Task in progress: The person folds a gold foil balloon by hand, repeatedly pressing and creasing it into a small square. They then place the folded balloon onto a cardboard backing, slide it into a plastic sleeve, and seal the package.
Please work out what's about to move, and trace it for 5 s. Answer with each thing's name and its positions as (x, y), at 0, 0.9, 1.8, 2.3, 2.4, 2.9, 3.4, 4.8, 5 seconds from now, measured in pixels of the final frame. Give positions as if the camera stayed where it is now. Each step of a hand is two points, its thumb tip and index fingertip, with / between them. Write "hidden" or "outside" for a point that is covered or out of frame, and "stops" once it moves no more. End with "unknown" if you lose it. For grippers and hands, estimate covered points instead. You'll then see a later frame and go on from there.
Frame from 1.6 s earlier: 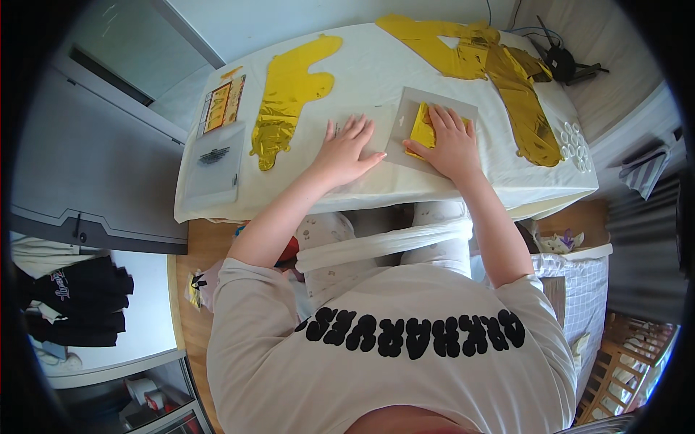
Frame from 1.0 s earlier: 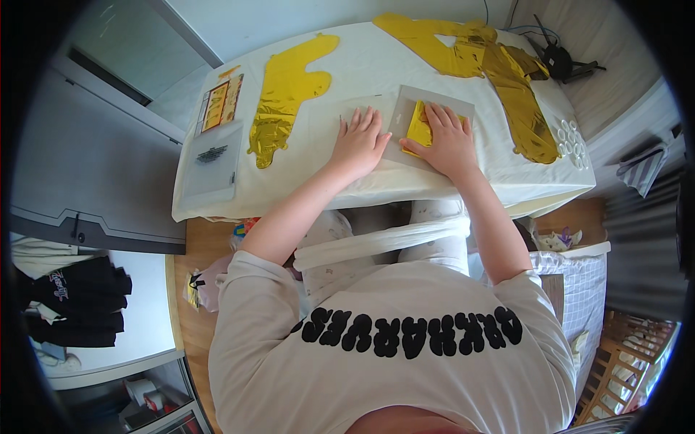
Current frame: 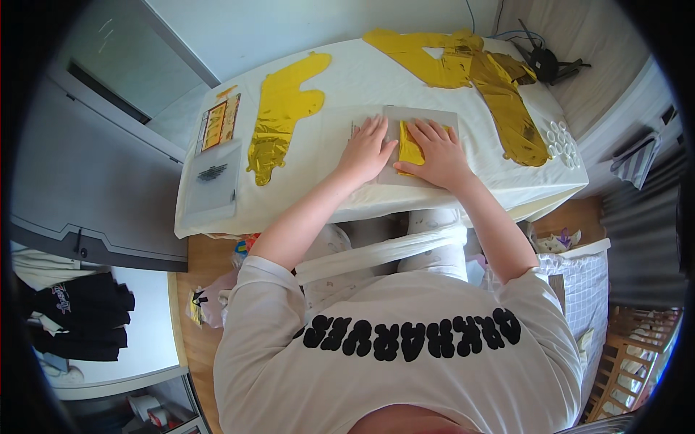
folded gold foil balloon: hidden hidden (403, 152) (388, 157) (387, 160) (382, 184) (373, 187) stops
grey cardboard backing: hidden hidden (401, 149) (385, 152) (384, 155) (383, 183) (377, 185) (381, 192) (383, 191)
clear plastic sleeve: (359, 143) (364, 145) (362, 149) (360, 152) (360, 155) (372, 163) (369, 164) (378, 173) (379, 174)
left hand: (392, 140)/(383, 118) (384, 142)/(380, 124) (390, 153)/(375, 124) (388, 154)/(375, 125) (386, 156)/(375, 129) (380, 184)/(389, 151) (317, 192)/(314, 200) (357, 233)/(356, 221) (357, 229)/(356, 220)

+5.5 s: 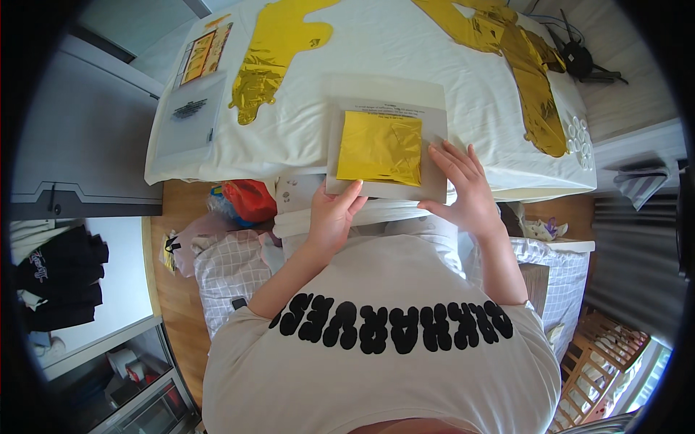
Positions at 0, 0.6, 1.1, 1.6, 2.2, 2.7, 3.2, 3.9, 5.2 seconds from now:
folded gold foil balloon: (380, 146) (385, 155) (383, 153) (384, 152) (384, 144) (388, 142) (387, 145) (384, 180) (387, 190)
grey cardboard backing: (387, 149) (388, 146) (386, 144) (387, 146) (386, 142) (389, 140) (389, 143) (386, 181) (394, 193)
clear plastic sleeve: (387, 130) (388, 141) (386, 143) (387, 145) (386, 142) (389, 141) (388, 144) (384, 181) (390, 192)
left hand: (357, 183)/(351, 169) (360, 188)/(362, 178) (369, 183)/(375, 184) (369, 181)/(372, 176) (364, 184)/(370, 188) (345, 174)/(343, 176) (353, 181)/(352, 173) (330, 170)/(339, 159) (333, 178)/(349, 166)
right hand: (423, 204)/(431, 151) (425, 199)/(427, 168) (416, 193)/(414, 172) (415, 184)/(414, 172) (409, 197)/(414, 177) (414, 197)/(417, 179) (407, 203)/(411, 183) (440, 158)/(438, 152) (451, 194)/(443, 171)

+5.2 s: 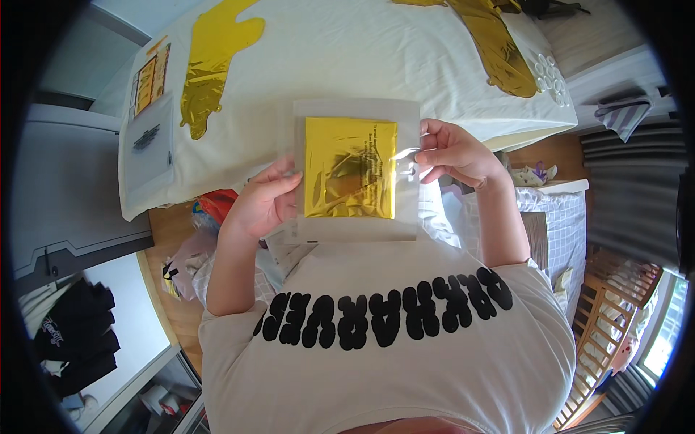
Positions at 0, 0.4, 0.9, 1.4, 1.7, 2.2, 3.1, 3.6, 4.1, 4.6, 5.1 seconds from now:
folded gold foil balloon: (350, 168) (344, 164) (340, 170) (344, 169) (349, 165) (320, 105) (363, 88) stops
grey cardboard backing: (357, 170) (350, 167) (346, 172) (349, 170) (353, 163) (325, 109) (363, 85) stops
clear plastic sleeve: (353, 170) (347, 167) (343, 172) (346, 170) (350, 163) (323, 111) (363, 88) stops
left hand: (290, 170)/(307, 153) (293, 177)/(307, 165) (289, 186)/(301, 166) (297, 183)/(308, 174) (302, 177)/(306, 173) (298, 148)/(298, 131) (381, 91)/(390, 60) (379, 92)/(385, 64) (379, 88)/(387, 62) (382, 107)/(396, 72) (377, 110)/(393, 74)
right hand: (417, 158)/(404, 135) (415, 161)/(408, 143) (407, 173)/(404, 155) (408, 168)/(408, 157) (406, 142)/(402, 148) (397, 154)/(401, 118) (383, 155)/(394, 115) (372, 155)/(385, 116) (359, 146)/(377, 113) (420, 136)/(419, 122) (524, 45)/(526, 45)

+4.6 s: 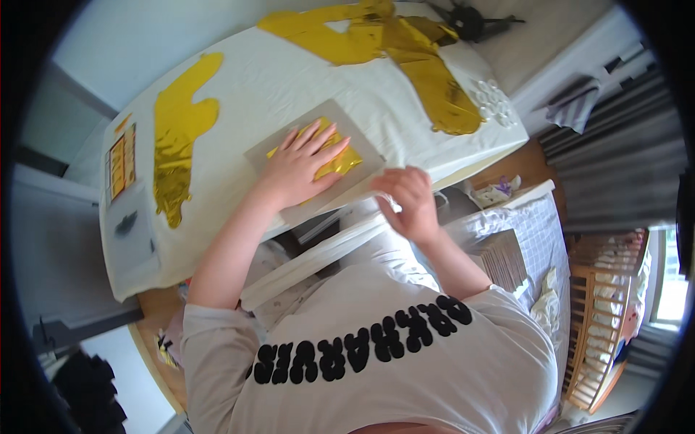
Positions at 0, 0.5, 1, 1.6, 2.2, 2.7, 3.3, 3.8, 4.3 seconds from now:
thin clear straw: hidden hidden hidden (384, 161) (363, 167) (360, 161) (350, 162) (339, 163) (340, 157)
left hand: (338, 175)/(346, 138) (334, 179)/(344, 141) (343, 179)/(348, 138) (337, 167)/(345, 137) (340, 164)/(334, 120) (340, 175)/(336, 123) (337, 190)/(340, 133) (271, 231)/(294, 237) (290, 220)/(305, 231)
right hand: (377, 198)/(373, 185) (466, 75)/(468, 73) (471, 64)/(472, 64) (389, 174)/(392, 171) (373, 173)/(384, 174) (379, 170)/(383, 159) (371, 181)/(370, 172) (312, 234)/(303, 229) (305, 241)/(299, 239)

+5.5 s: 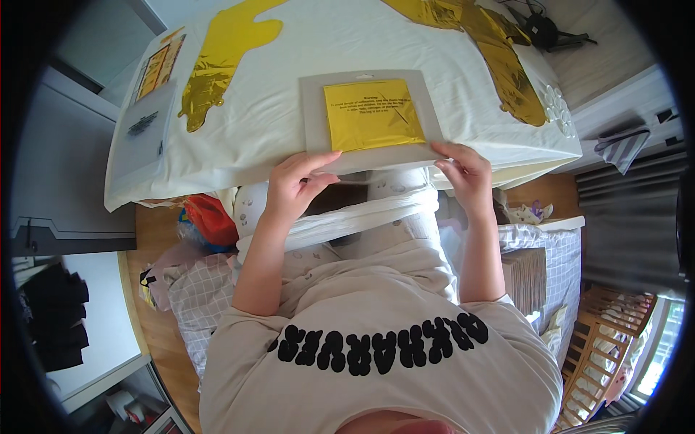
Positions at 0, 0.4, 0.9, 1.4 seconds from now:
folded gold foil balloon: (372, 114) (369, 115) (367, 131) (344, 157)
grey cardboard backing: (369, 120) (366, 121) (366, 133) (345, 157)
clear plastic sleeve: (369, 122) (366, 121) (366, 133) (345, 157)
thin clear straw: (401, 115) (401, 122) (400, 140) (397, 176)
left hand: (331, 173)/(334, 153) (317, 166)/(318, 154) (303, 177)/(283, 151) (377, 193)/(373, 177)
right hand: (435, 165)/(435, 142) (434, 156)/(431, 150) (434, 172)/(439, 147) (406, 208)/(406, 206)

